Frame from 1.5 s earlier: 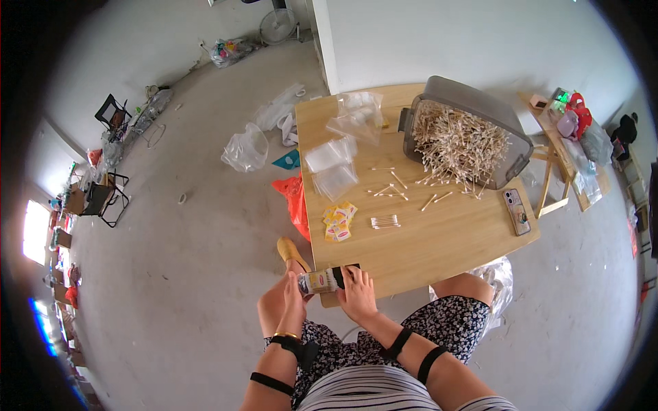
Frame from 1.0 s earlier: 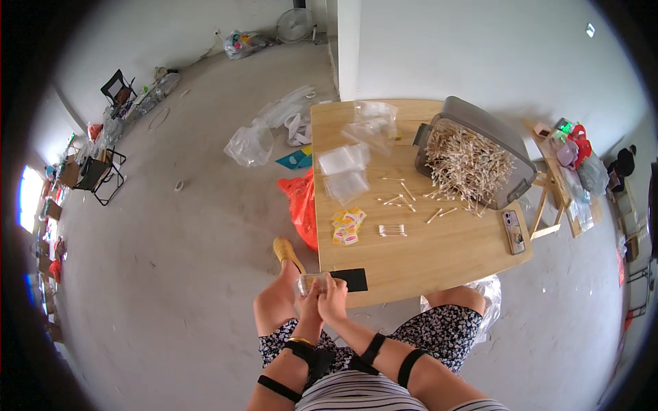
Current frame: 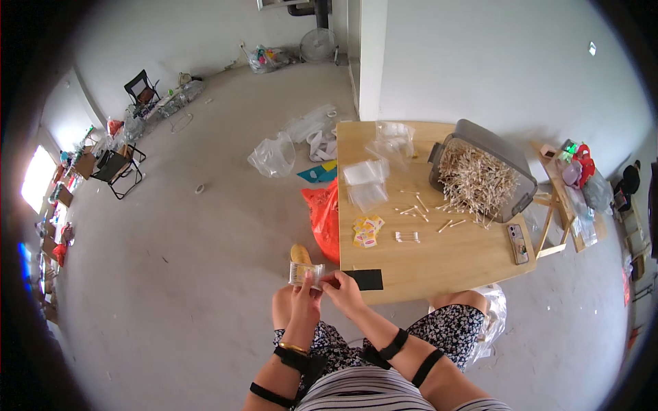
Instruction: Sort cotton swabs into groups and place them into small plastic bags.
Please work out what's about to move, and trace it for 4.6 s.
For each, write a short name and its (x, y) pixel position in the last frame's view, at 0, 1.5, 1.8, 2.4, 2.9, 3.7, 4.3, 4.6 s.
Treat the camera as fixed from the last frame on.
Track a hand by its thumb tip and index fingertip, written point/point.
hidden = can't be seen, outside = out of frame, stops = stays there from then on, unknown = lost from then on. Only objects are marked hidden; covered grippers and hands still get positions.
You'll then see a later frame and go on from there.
small plastic bag filled with cotton swabs: (306, 274) (412, 338) (406, 338) (402, 326) (401, 323) (401, 312) (388, 310) (403, 310)
left hand: (306, 277)/(311, 275) (414, 334)/(417, 321) (410, 337)/(413, 321) (414, 333)/(406, 313) (409, 332)/(406, 306) (397, 308)/(390, 294) (383, 306)/(380, 294) (392, 302)/(387, 291)
right hand: (321, 283)/(323, 281) (434, 340)/(430, 331) (433, 338)/(430, 331) (420, 330)/(422, 324) (417, 319)/(414, 310) (422, 303)/(418, 300) (405, 306)/(400, 299) (418, 310)/(414, 301)

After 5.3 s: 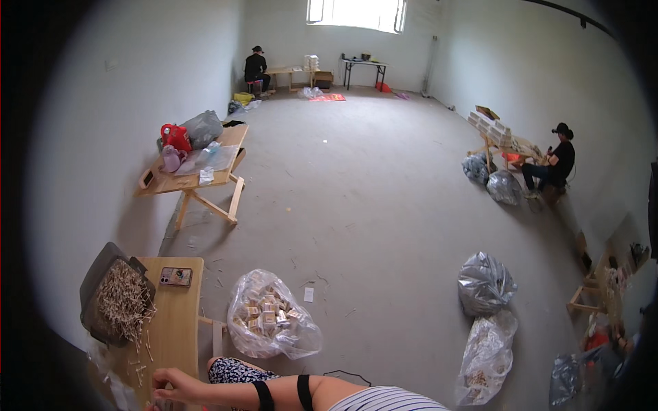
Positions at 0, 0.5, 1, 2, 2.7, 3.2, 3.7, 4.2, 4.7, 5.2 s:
small plastic bag filled with cotton swabs: (164, 404) outside outside outside (167, 406) outside outside outside outside outside
left hand: (153, 407)/(159, 407) outside/(157, 410) outside outside (163, 409)/outside (169, 410)/outside outside outside outside/(189, 407) outside
right hand: (158, 393)/(160, 389) (159, 402)/(158, 398) outside outside (164, 396)/(167, 392) (170, 401)/(174, 399) outside/(185, 410) (204, 407)/(204, 403) (190, 406)/(194, 404) outside

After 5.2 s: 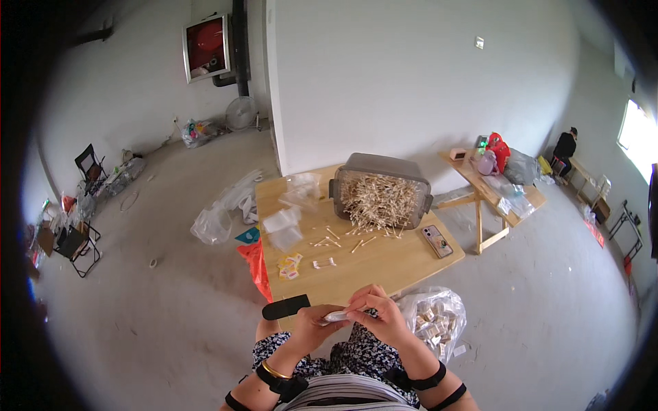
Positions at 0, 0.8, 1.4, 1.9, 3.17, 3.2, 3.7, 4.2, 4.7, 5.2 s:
left hand: (346, 324)/(345, 311) (309, 326)/(308, 323) (315, 324)/(314, 319) (299, 286)/(295, 275) (318, 306)/(318, 293) (321, 309)/(322, 296) (316, 326)/(314, 316) (309, 326)/(306, 321) (313, 312)/(309, 311) (318, 309)/(314, 309)
right hand: (349, 316)/(349, 306) (448, 348)/(448, 349) (432, 350)/(431, 351) (383, 288)/(382, 287) (322, 288)/(317, 294) (322, 290)/(318, 296) (334, 304)/(333, 303) (318, 322)/(313, 307) (319, 320)/(321, 297) (320, 320)/(326, 307)

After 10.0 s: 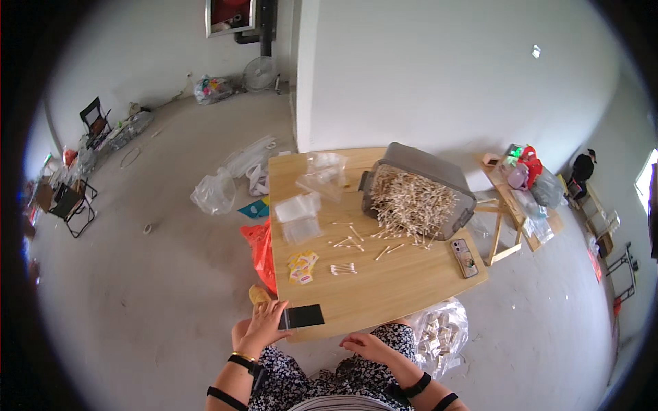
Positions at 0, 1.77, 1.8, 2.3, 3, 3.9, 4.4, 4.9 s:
left hand: (292, 331)/(286, 302) (335, 271)/(333, 253) (336, 274)/(336, 254) (334, 268)/(333, 256) (336, 245)/(338, 229) (354, 266)/(347, 242) (349, 283)/(342, 260) (357, 289)/(346, 262)
right hand: (343, 345)/(341, 344) (388, 294)/(388, 293) (392, 290)/(391, 289) (373, 254)/(375, 246) (361, 257)/(356, 253) (384, 253)/(381, 242) (371, 255)/(372, 253) (398, 253)/(394, 240)

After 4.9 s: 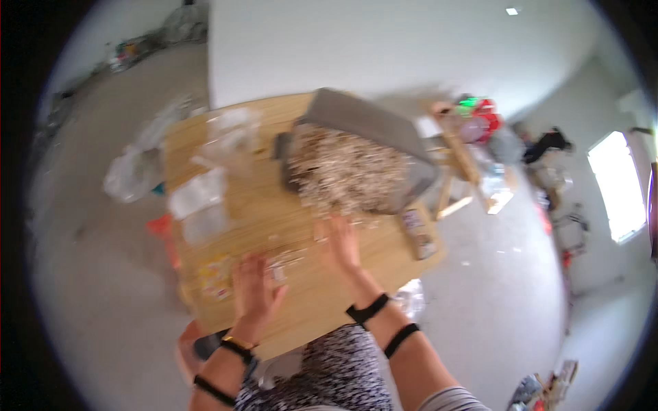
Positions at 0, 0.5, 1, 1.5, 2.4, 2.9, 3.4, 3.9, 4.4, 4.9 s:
small bunch of cotton swabs: (276, 269) (264, 271) (270, 276) (261, 275) (271, 268) (272, 275) (267, 280) (266, 287) (267, 269) (258, 277)
left hand: (282, 289)/(261, 258) (265, 291)/(248, 259) (268, 284)/(261, 260) (247, 262)/(250, 258) (267, 277)/(266, 252) (273, 290)/(266, 258) (275, 292)/(266, 264) (281, 310)/(268, 274) (280, 286)/(261, 253) (279, 318)/(264, 285)
right hand: (326, 237)/(319, 221) (277, 243)/(277, 240) (289, 259)/(285, 249) (288, 271)/(282, 257) (285, 270)/(283, 258) (279, 277)/(278, 255) (297, 279)/(306, 256) unknown

